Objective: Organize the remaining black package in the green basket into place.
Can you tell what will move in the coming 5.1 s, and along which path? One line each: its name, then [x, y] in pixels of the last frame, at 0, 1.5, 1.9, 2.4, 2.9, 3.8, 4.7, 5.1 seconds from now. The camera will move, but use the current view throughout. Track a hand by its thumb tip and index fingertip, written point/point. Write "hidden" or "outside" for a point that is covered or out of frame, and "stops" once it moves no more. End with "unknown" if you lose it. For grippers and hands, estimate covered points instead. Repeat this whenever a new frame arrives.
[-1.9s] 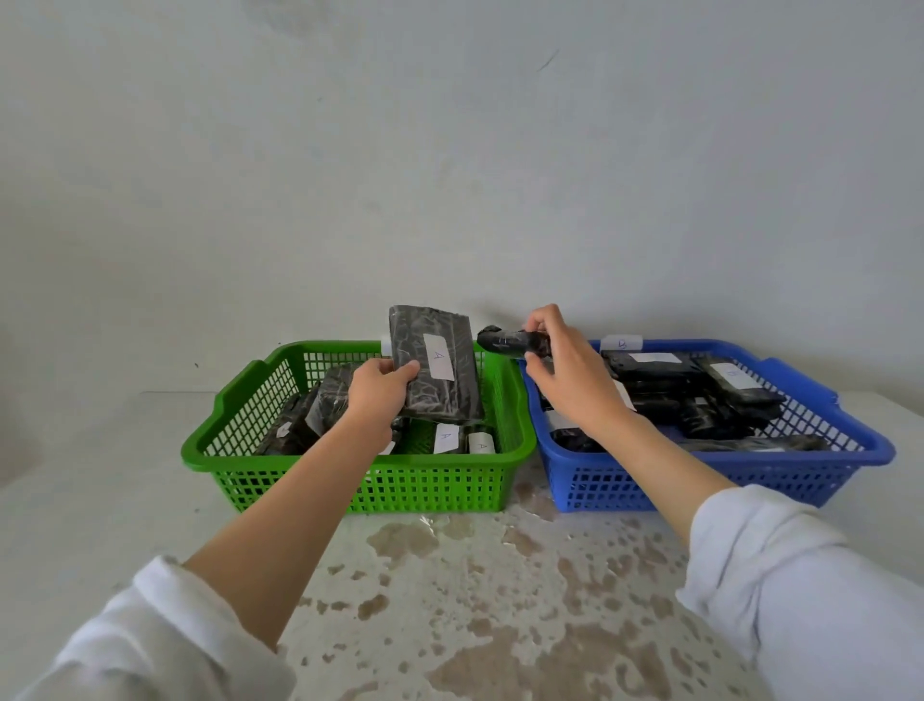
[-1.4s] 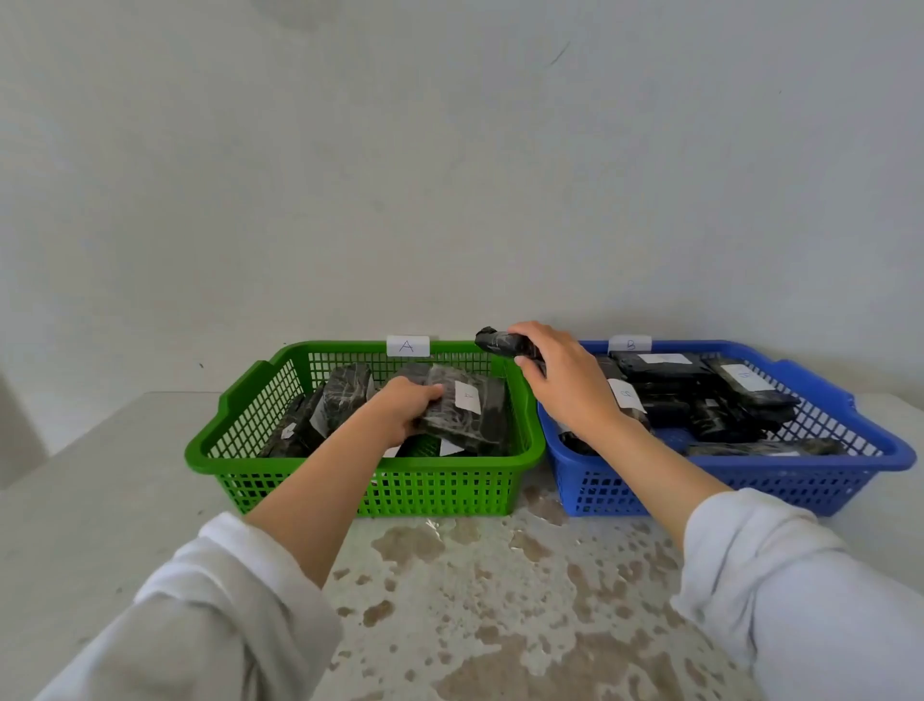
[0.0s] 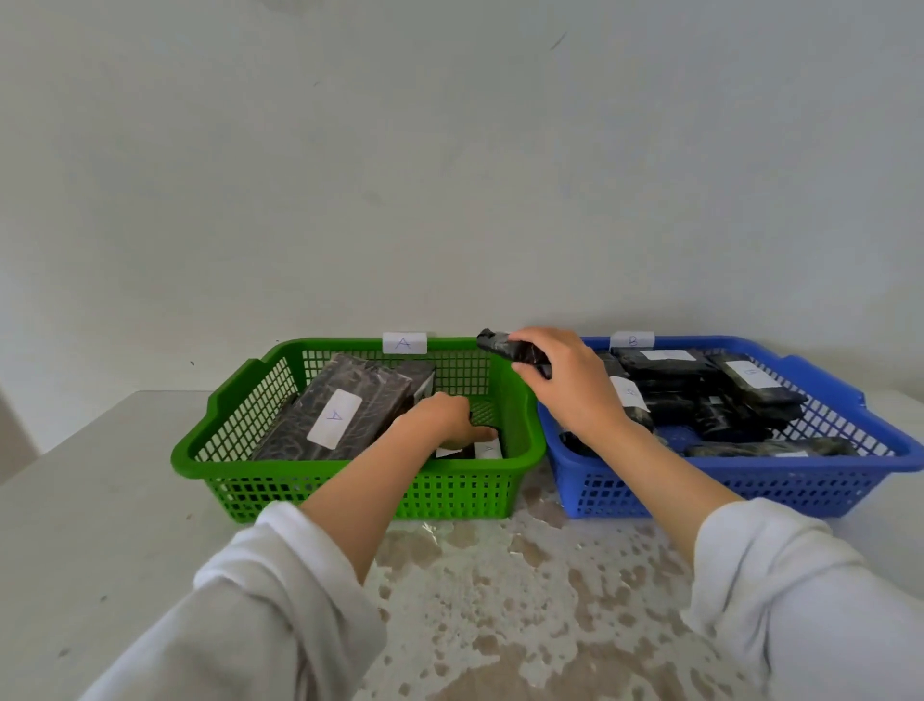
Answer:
large flat black package: [335, 413] [335, 413] [335, 413] [339, 410] [438, 387] [459, 434] stops
slim black package with white label: [514, 350] [466, 341] [451, 351] [469, 348] [539, 317] [494, 338] [516, 322] [525, 328]
small narrow black package labeled A: [488, 447] [334, 315] [339, 347] hidden hidden hidden [345, 367] [345, 367]
thin flat black package labeled A: [453, 449] [316, 291] hidden hidden hidden hidden hidden hidden
boxy black package with bold A: [417, 379] [417, 379] [417, 379] [417, 379] [412, 380] [404, 382] [453, 385] [482, 396]
left hand: [497, 431]/[459, 418] [343, 303]/[318, 276] [327, 353]/[325, 333] [328, 413]/[294, 393] [407, 377]/[406, 379] [399, 391]/[385, 365] [447, 371]/[429, 369] [491, 405]/[459, 387]
right hand: [514, 363]/[511, 336] [462, 343]/[479, 334] [448, 353]/[462, 345] [464, 346]/[483, 340] [536, 313]/[555, 313] [489, 338]/[506, 330] [509, 316]/[529, 316] [521, 321]/[539, 319]

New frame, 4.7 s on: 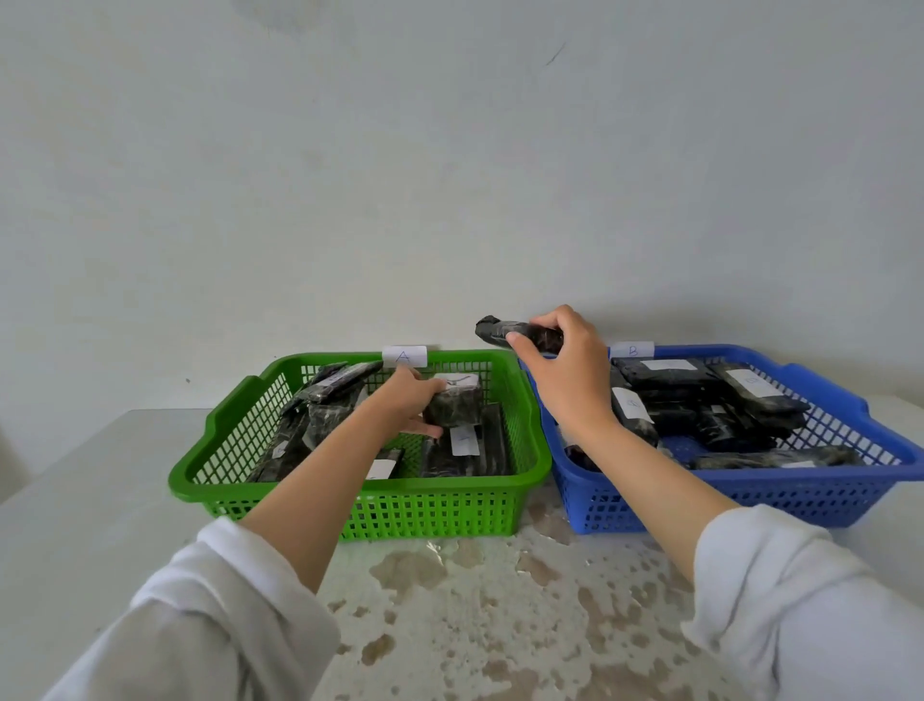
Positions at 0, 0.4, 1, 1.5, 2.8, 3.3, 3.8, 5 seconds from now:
slim black package with white label: [518, 335] [528, 341] [518, 350] [519, 354] [479, 372] [481, 373] [483, 375] [372, 419]
small narrow black package labeled A: [341, 380] [341, 380] [341, 380] [341, 380] [341, 380] [341, 380] [341, 380] [290, 365]
boxy black package with bold A: [455, 399] [484, 410] [482, 421] [483, 448] stops
small black bar package: [383, 465] [383, 465] [383, 465] [383, 465] [379, 467] [411, 440] [434, 464] [419, 469]
left hand: [448, 385]/[430, 383] [494, 419]/[460, 400] [496, 392]/[451, 399] [495, 409]/[471, 420] [388, 477]/[353, 465] [416, 435]/[407, 396] [442, 455]/[422, 417] [275, 368]/[267, 375]
right hand: [511, 330]/[531, 329] [523, 334]/[541, 332] [513, 345]/[529, 344] [513, 346]/[530, 343] [478, 366]/[493, 361] [480, 367]/[493, 362] [480, 369]/[494, 365] [395, 420]/[402, 403]

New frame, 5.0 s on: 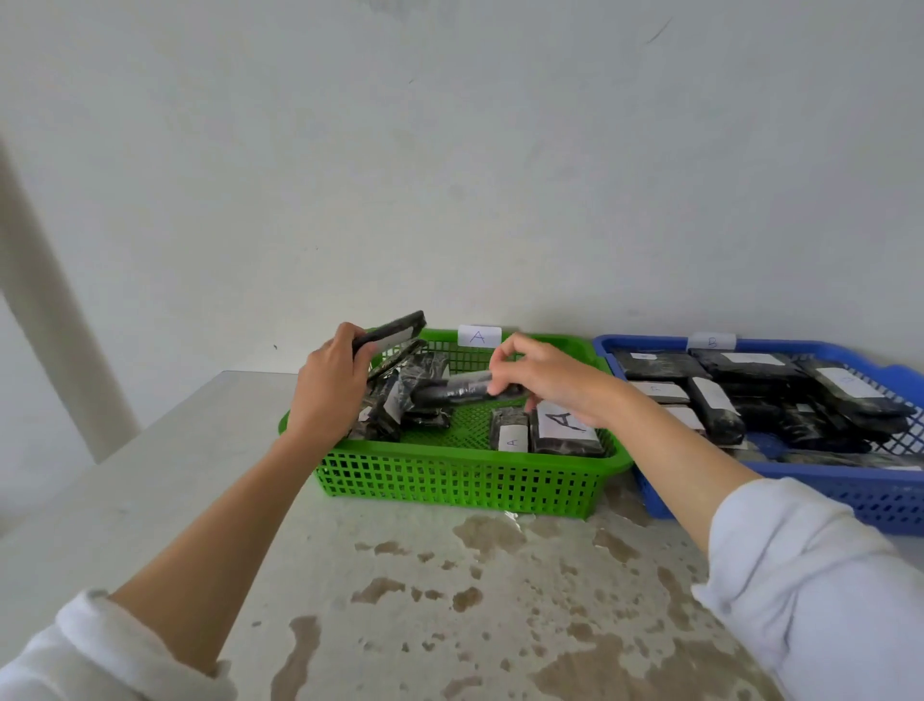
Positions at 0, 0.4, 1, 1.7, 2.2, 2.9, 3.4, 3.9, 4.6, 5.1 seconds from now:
slim black package with white label: [465, 389] [426, 435] [427, 440] [442, 443] stops
small narrow black package labeled A: [390, 334] [362, 335] [372, 339] [463, 366] [510, 429] stops
thick black wrapped package: [423, 379] [423, 379] [423, 379] [423, 379] [423, 379] [426, 394] [484, 352] [532, 343] [529, 375] [531, 379]
rectangular black package with white label: hidden hidden hidden hidden hidden hidden [435, 404] [435, 404] [451, 402] [461, 363]
left hand: [373, 336]/[364, 342] [345, 342]/[345, 346] [357, 346]/[354, 350] [386, 343]/[374, 332] [317, 384]/[314, 381] [318, 378]/[312, 366] [461, 320]/[449, 336] [485, 352]/[460, 358] [455, 409]/[433, 399] [455, 346]/[455, 338]
right hand: [484, 391]/[490, 377] [429, 435]/[419, 431] [458, 441]/[421, 426] [485, 331]/[480, 326] [502, 404]/[499, 404] [410, 374]/[415, 373] [498, 366]/[501, 328] [534, 354]/[536, 309] [536, 387]/[512, 358] [498, 336]/[495, 314]

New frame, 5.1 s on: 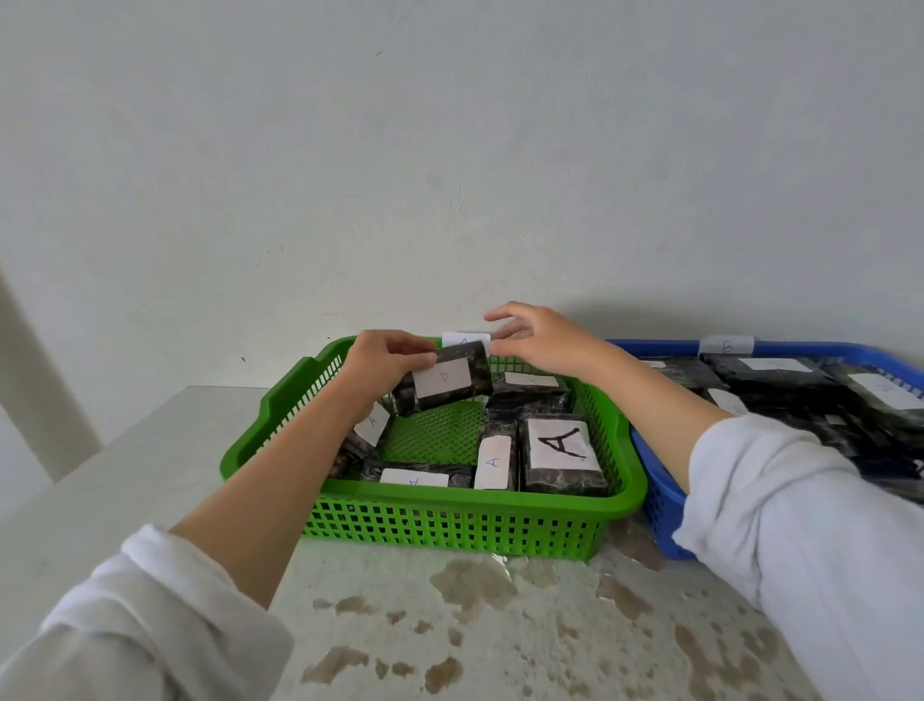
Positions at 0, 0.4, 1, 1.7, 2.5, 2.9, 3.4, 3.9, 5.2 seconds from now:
thin flat black package labeled A: [362, 381] [362, 381] [362, 381] [384, 369] [381, 403] [419, 425] [417, 486] hidden hidden
rectangular black package with white label: [442, 377] [417, 438] [408, 469] [408, 469] [408, 469] [408, 469] hidden hidden hidden
flat black pouch labeled A: [370, 426] [370, 426] [370, 426] [474, 363] [499, 350] [568, 357] [549, 363] [431, 444] [437, 460]
long black wrapped package: [333, 441] [333, 441] [333, 441] [333, 441] [333, 441] [333, 441] [333, 441] [333, 441] [371, 385]
left hand: [435, 358]/[435, 349] [331, 361]/[310, 346] [283, 385]/[287, 373] [395, 377]/[382, 352] [394, 366]/[412, 380] [413, 411]/[420, 386] [426, 468]/[430, 470] [301, 387]/[279, 367] [280, 394]/[276, 372]
right hand: [484, 346]/[480, 320] [443, 435]/[425, 399] [341, 409]/[336, 395] [477, 361]/[477, 343] [532, 352]/[511, 338] [574, 366]/[570, 343] [559, 370]/[549, 346] [428, 447]/[415, 425] [347, 408]/[343, 382]

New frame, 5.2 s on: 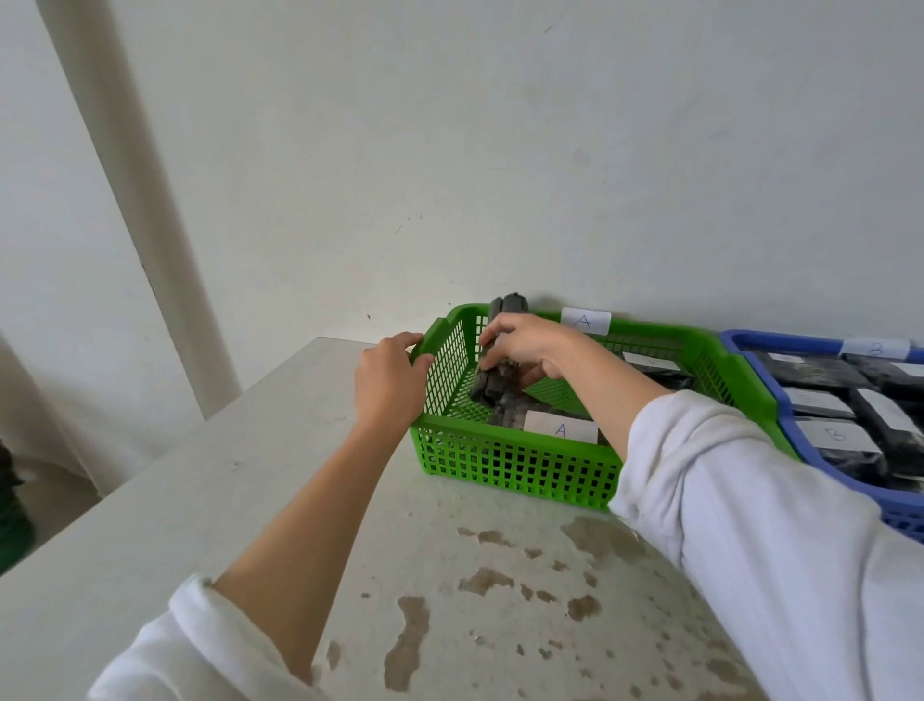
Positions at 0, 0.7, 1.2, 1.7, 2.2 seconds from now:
long black wrapped package: [500, 350] [522, 378] [514, 404] [519, 399] [514, 369]
right hand: [479, 368]/[475, 343] [534, 397]/[516, 362] [507, 395]/[534, 421] [506, 388]/[497, 371] [516, 380]/[510, 349]

